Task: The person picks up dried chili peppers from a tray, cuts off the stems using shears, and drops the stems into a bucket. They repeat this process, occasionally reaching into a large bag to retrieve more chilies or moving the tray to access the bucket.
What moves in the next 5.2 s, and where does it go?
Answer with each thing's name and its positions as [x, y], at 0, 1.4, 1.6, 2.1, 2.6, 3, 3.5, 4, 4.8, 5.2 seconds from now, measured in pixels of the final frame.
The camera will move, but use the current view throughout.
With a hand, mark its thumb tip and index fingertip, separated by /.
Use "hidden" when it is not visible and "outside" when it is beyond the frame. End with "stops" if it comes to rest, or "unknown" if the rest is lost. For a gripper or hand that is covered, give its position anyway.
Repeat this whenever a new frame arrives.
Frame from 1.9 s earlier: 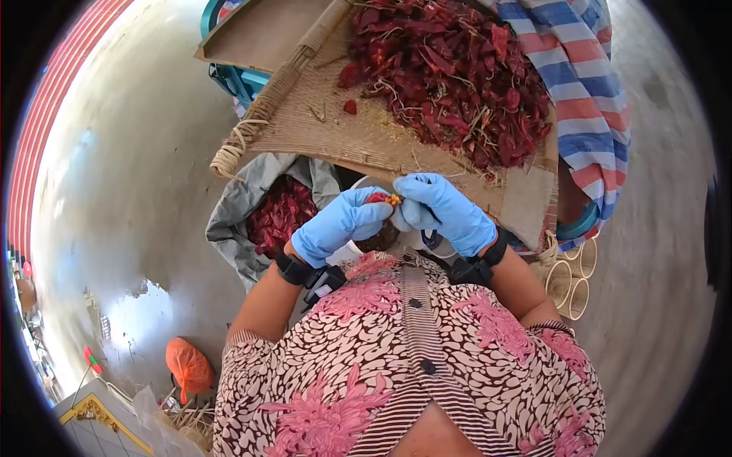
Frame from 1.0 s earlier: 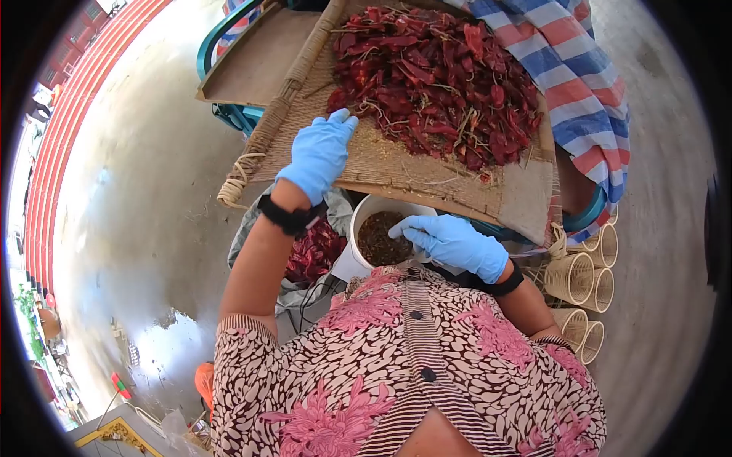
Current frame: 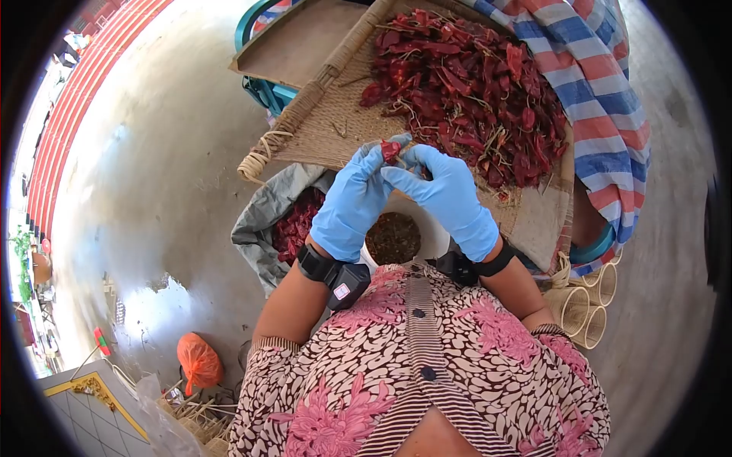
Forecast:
small blue-handled shears: hidden [426, 229] [427, 227] [407, 205] [400, 221] hidden hidden hidden hidden hidden
short dried red chili piece: [390, 151] [398, 194] [396, 195] [377, 193] [368, 196] [388, 225] hidden hidden hidden hidden
dried red chili piece: hidden hidden hidden hidden hidden hidden hidden hidden [452, 150] [424, 143]
left hand: [379, 148]/[400, 140] [387, 180]/[398, 188] [384, 186]/[392, 189] [372, 187]/[375, 187] [363, 196]/[381, 191] [395, 230]/[401, 228] [337, 239]/[330, 218] [335, 227]/[336, 219] [443, 167]/[444, 143] [419, 138]/[435, 134]
right hand: [388, 175]/[407, 167] [414, 185]/[417, 203] [411, 181]/[412, 196] [385, 197]/[387, 197] [384, 209]/[381, 203] [408, 226]/[407, 241] [420, 251]/[426, 243] [455, 160]/[466, 157] [456, 168]/[458, 154] [479, 168]/[485, 148]

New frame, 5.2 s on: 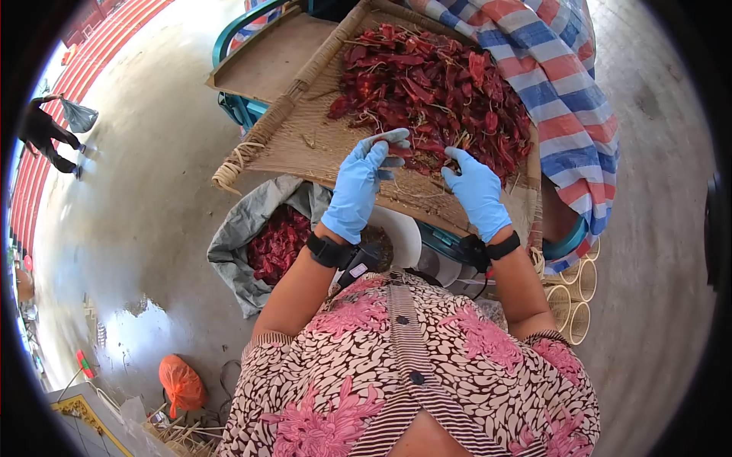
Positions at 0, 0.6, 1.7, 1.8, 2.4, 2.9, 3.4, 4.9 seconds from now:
small blue-handled shears: hidden hidden hidden [462, 246] [420, 197] [407, 206] [417, 208] hidden
long dried red chili: hidden hidden [397, 179] [395, 177] [389, 212] [376, 227] [383, 233] [279, 190]
left hand: [385, 141]/[400, 137] [265, 239]/[261, 219] [405, 180]/[411, 159] [398, 189]/[405, 170] [384, 216]/[395, 190] [392, 235]/[386, 220] [382, 241]/[386, 233] [272, 192]/[271, 166]
right hand: [445, 169]/[451, 150] [442, 150]/[448, 145] [415, 213]/[409, 205] [435, 214]/[425, 204] [393, 202]/[399, 206] [377, 209]/[376, 225] [396, 197]/[391, 223] [474, 172]/[474, 165]

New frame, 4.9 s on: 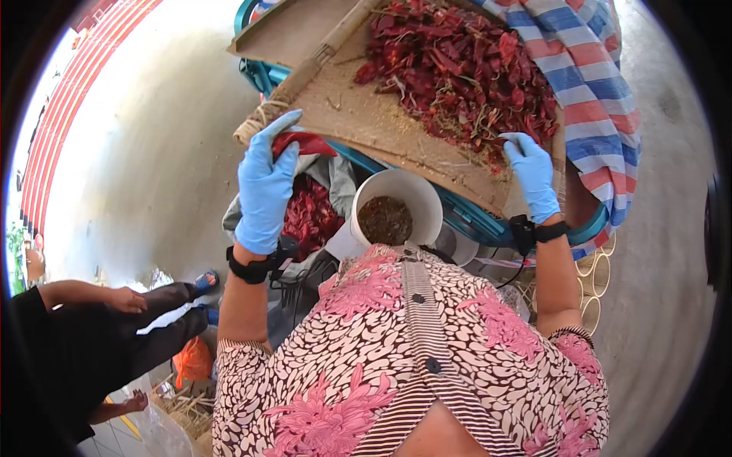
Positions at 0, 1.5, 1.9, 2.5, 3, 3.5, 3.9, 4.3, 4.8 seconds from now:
long dried red chili: [302, 144] [417, 181] [400, 182] [388, 177] [401, 189] [406, 192] hidden hidden hidden
left hand: [295, 146]/[295, 118] [425, 196]/[430, 164] [410, 198]/[421, 168] [416, 190]/[421, 173] [419, 206]/[427, 167] [408, 205]/[421, 172] [292, 195]/[282, 165] [338, 208]/[347, 186] [421, 171]/[432, 151]
right hand: [504, 145]/[504, 138] [439, 192]/[447, 185] [451, 192]/[448, 185] [441, 187]/[435, 195] [438, 198]/[447, 198] [418, 194]/[415, 201] [519, 150]/[531, 152] [508, 150]/[518, 149] [509, 152]/[514, 144]

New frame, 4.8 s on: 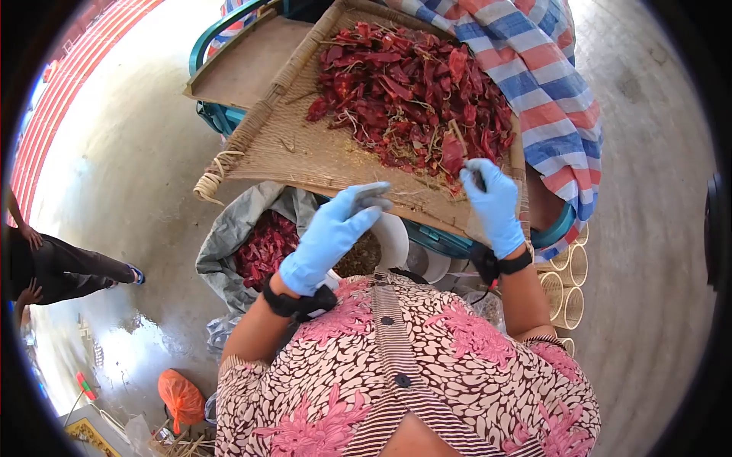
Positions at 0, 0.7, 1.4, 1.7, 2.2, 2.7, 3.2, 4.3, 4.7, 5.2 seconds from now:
small blue-handled shears: hidden [415, 192] [403, 213] [398, 216] [394, 204] hidden hidden [408, 210] [395, 209] [402, 191]
broad dried red chili: [453, 153] [379, 204] [368, 231] [361, 247] [337, 239] hidden hidden hidden hidden hidden
left hand: [375, 210]/[385, 188] [376, 209]/[389, 185] [384, 250]/[387, 235] [356, 227]/[377, 244] [323, 215]/[354, 236] [266, 238]/[257, 223] [313, 254]/[317, 243] [353, 214]/[372, 189] [373, 222]/[371, 196] [373, 211]/[369, 195]
right hand: [464, 174]/[468, 166] [387, 194]/[411, 203] [383, 238]/[391, 242] [372, 241]/[372, 247] [374, 200]/[368, 223] [405, 221]/[408, 214] [479, 144]/[487, 146] [376, 214]/[392, 213] [363, 207]/[368, 206] [379, 179]/[374, 202]

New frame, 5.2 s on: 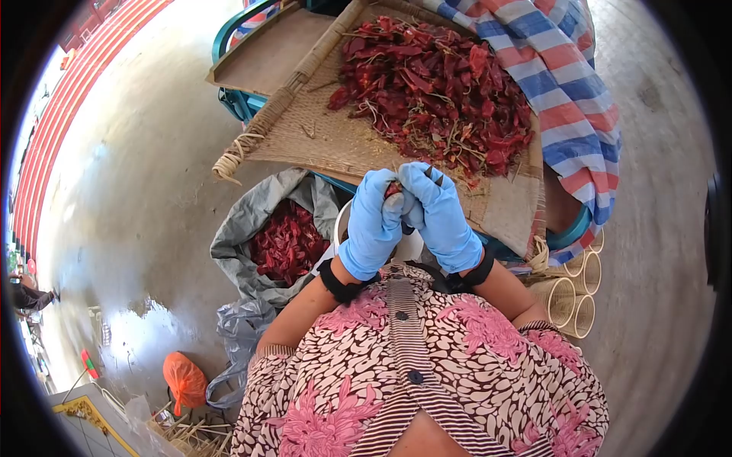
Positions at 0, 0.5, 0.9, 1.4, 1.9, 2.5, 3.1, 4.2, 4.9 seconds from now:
small blue-handled shears: [431, 179] [413, 213] hidden hidden hidden hidden hidden hidden [425, 187]
dried red chili: [392, 191] [391, 209] [387, 215] [382, 222] [374, 232] [337, 220] hidden hidden hidden
dried red chili: hidden hidden hidden hidden hidden hidden [495, 160] [401, 179] [395, 195]
left hand: [403, 198]/[398, 183] [385, 187]/[402, 164] [389, 198]/[411, 183] [389, 197]/[407, 204] [384, 201]/[416, 181] [330, 197]/[351, 189] [305, 230]/[301, 206] [409, 191]/[412, 159] [399, 207]/[399, 182]
right hand: [409, 166]/[403, 189] [384, 229]/[397, 210] [395, 231]/[406, 215] [395, 235]/[406, 219] [389, 224]/[379, 238] [397, 233]/[402, 232] [498, 167]/[494, 151] [414, 184]/[399, 164] [400, 179]/[410, 190]

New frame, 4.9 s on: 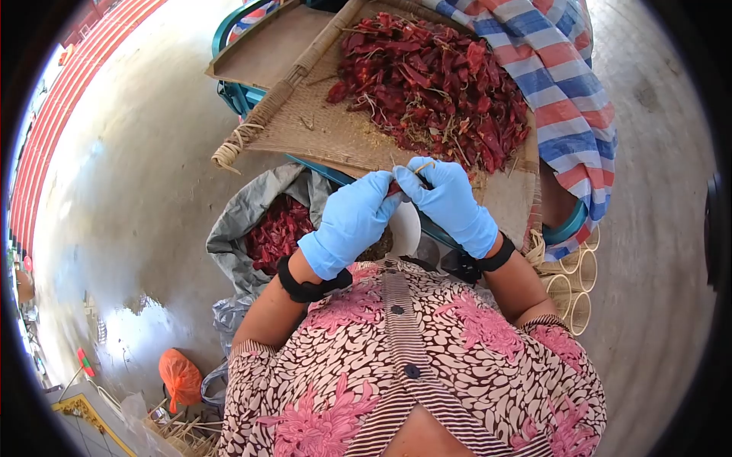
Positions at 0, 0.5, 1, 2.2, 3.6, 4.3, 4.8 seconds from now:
small blue-handled shears: [423, 181] [408, 236] [405, 227] hidden hidden [426, 248] [416, 254]
dried red chili: [393, 189] [393, 193] [343, 213] hidden hidden hidden hidden
slender dried red chili: hidden hidden hidden [468, 155] [392, 223] [365, 215] [333, 209]
left hand: [398, 200]/[398, 175] [398, 196]/[397, 190] [341, 218]/[333, 215] [372, 214]/[378, 176] [404, 210]/[418, 207] [367, 194]/[390, 210] [326, 202]/[333, 200]
right hand: [399, 173]/[409, 183] [415, 157]/[420, 195] [383, 221]/[393, 217] [479, 143]/[480, 140] [415, 204]/[423, 204] [445, 164]/[446, 197] [392, 195]/[370, 219]

